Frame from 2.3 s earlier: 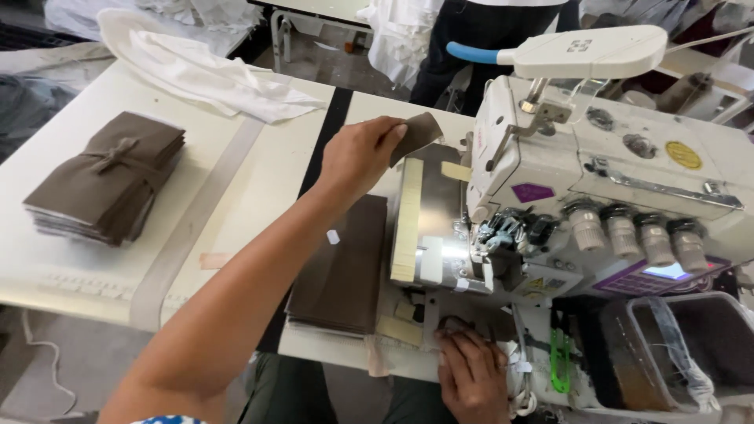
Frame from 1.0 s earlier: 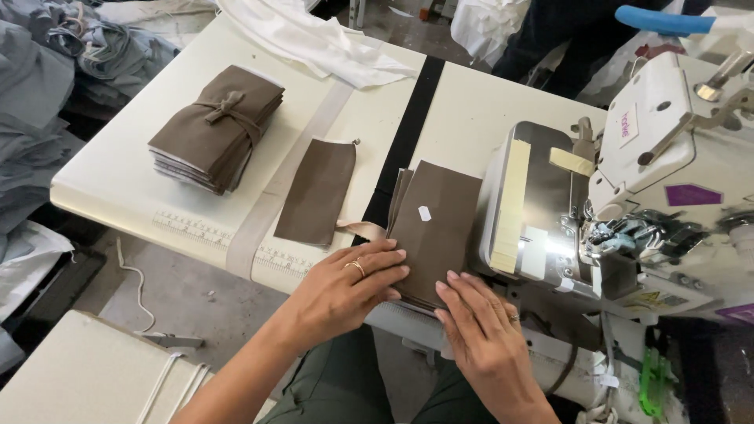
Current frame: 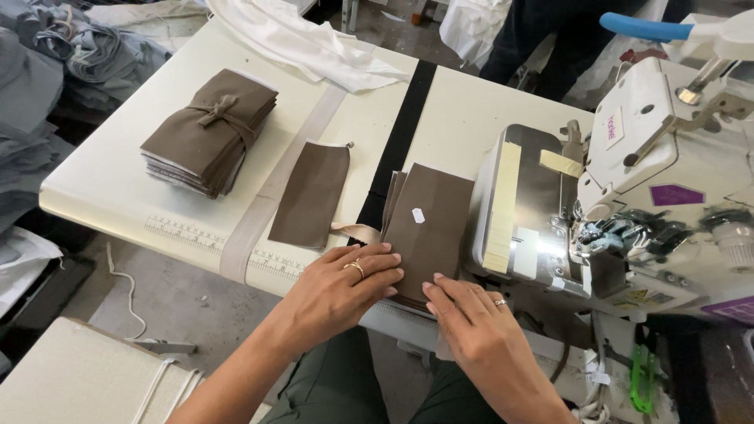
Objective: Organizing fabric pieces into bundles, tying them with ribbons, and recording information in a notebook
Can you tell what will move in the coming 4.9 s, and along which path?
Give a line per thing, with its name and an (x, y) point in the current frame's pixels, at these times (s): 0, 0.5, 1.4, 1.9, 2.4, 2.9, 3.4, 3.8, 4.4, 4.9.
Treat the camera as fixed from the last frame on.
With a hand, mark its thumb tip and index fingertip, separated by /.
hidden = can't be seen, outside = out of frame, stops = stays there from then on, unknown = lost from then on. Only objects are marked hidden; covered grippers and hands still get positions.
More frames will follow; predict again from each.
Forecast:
brown fabric piece with white sticker: (428, 236) (428, 236) (445, 333) (536, 357) (539, 340) (535, 336) (524, 329) stops
left hand: (393, 287)/(401, 273) (399, 289)/(403, 275) (439, 321)/(445, 261) (524, 362)/(531, 317) (527, 344)/(530, 292) (525, 340)/(528, 289) (493, 363)/(504, 317) (537, 351)/(551, 301) (531, 330)/(542, 284) (531, 329)/(537, 283)
right hand: (432, 311)/(426, 285) (437, 308)/(431, 286) (507, 359)/(485, 305) (579, 386)/(585, 353) (580, 361)/(585, 335) (570, 353)/(580, 329) (536, 388)/(555, 357) (515, 401)/(518, 377) stops

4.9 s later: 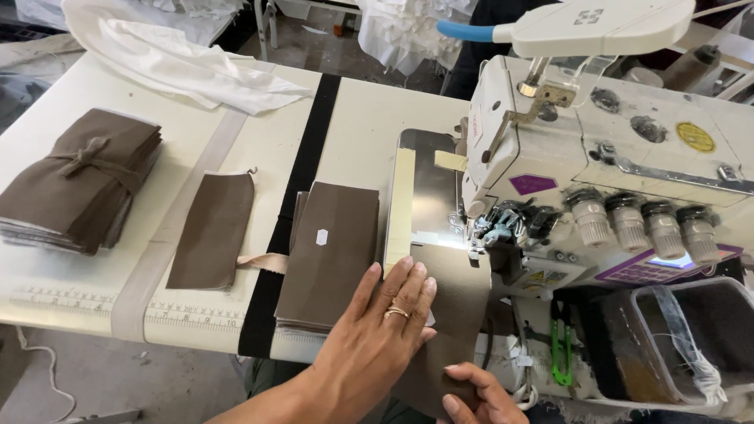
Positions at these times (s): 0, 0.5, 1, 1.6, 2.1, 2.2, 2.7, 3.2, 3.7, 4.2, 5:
brown fabric piece with white sticker: (447, 330) (445, 329) (445, 325) (444, 309) (444, 297) (444, 298) (444, 297) (445, 299) (447, 281) (446, 259) (443, 229)
left hand: (434, 330)/(433, 283) (435, 331)/(434, 281) (432, 323)/(432, 274) (420, 305)/(431, 263) (424, 327)/(430, 296) (417, 348)/(412, 319) (411, 386)/(438, 355) (417, 395)/(439, 367) (416, 377)/(441, 344) (422, 344)/(444, 322) (416, 307)/(442, 286)
right hand: (446, 402)/(451, 372) (447, 398)/(447, 374) (444, 389)/(445, 365) (446, 372)/(448, 348) (448, 357)/(449, 338) (447, 357)/(449, 339) (441, 382)/(457, 349) (465, 371)/(456, 365) (460, 352)/(455, 342) (468, 332)/(462, 321) (471, 296)/(464, 288)

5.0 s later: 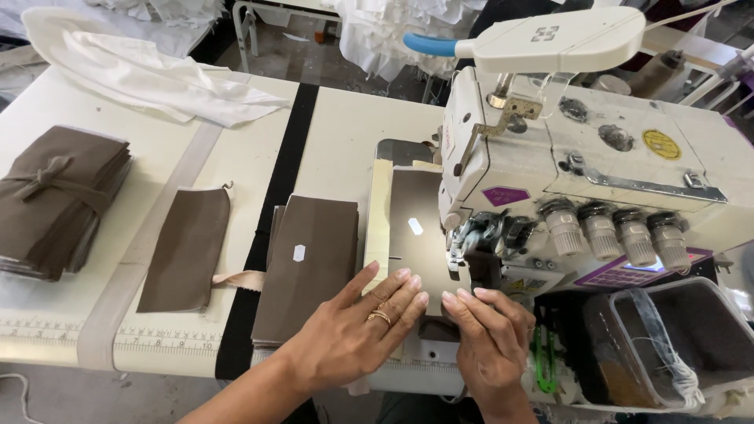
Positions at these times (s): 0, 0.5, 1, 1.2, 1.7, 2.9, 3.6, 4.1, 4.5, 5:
brown fabric piece with white sticker: (424, 240) (422, 225) (421, 211) (421, 206) (425, 191) (229, 143) (196, 247) stops
brown fabric piece with white sticker: (306, 270) (306, 270) (306, 270) (306, 270) (306, 270) (306, 270) (306, 270) (305, 297) (349, 371) (438, 362)
left hand: (400, 321)/(426, 298) (406, 321)/(421, 287) (420, 309)/(412, 270) (424, 306)/(411, 266) (419, 225)/(436, 189) (189, 143)/(208, 115) (243, 317)/(242, 282) (235, 318)/(285, 353) (319, 366)/(316, 315) (403, 366)/(413, 330)
right hand: (455, 307)/(448, 298) (451, 307)/(450, 290) (451, 316)/(454, 292) (449, 340)/(451, 326) (435, 357)/(429, 341) (429, 347)/(422, 336) (322, 349)/(314, 318) (336, 380)/(330, 358) (402, 388)/(387, 323) (462, 375)/(471, 332)

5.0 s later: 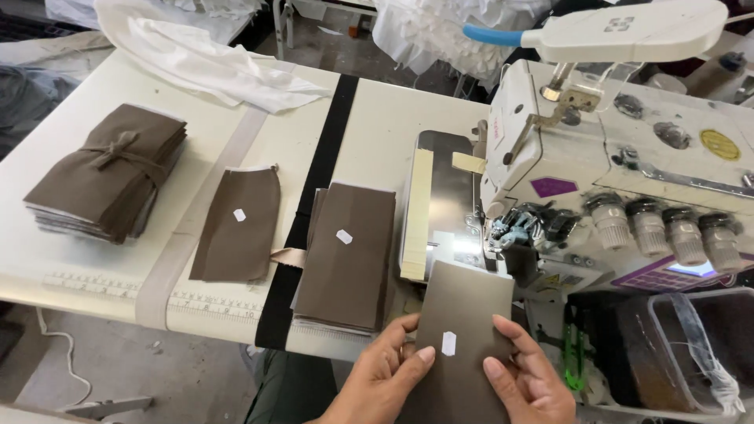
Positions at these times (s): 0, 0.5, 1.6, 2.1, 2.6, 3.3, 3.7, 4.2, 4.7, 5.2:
brown fabric piece with white sticker: (463, 349) (462, 328) (456, 323) (457, 327) (457, 317) (462, 296) (460, 288) (461, 265) (459, 245) (460, 227)
left hand: (430, 348)/(440, 316) (433, 327)/(442, 298) (424, 362)/(409, 307) (447, 321)/(449, 277) (446, 308)/(449, 266) (441, 323)/(450, 284) (442, 310)/(449, 274) (440, 287)/(441, 254) (449, 326)/(469, 292) (448, 325)/(467, 289)
right hand: (485, 363)/(496, 323) (490, 339)/(494, 298) (471, 383)/(478, 339) (462, 402)/(462, 368) (461, 387)/(463, 356) (464, 366)/(467, 340) (469, 357)/(471, 330) (475, 334)/(472, 308) (481, 315)/(478, 291) (467, 327)/(479, 289)

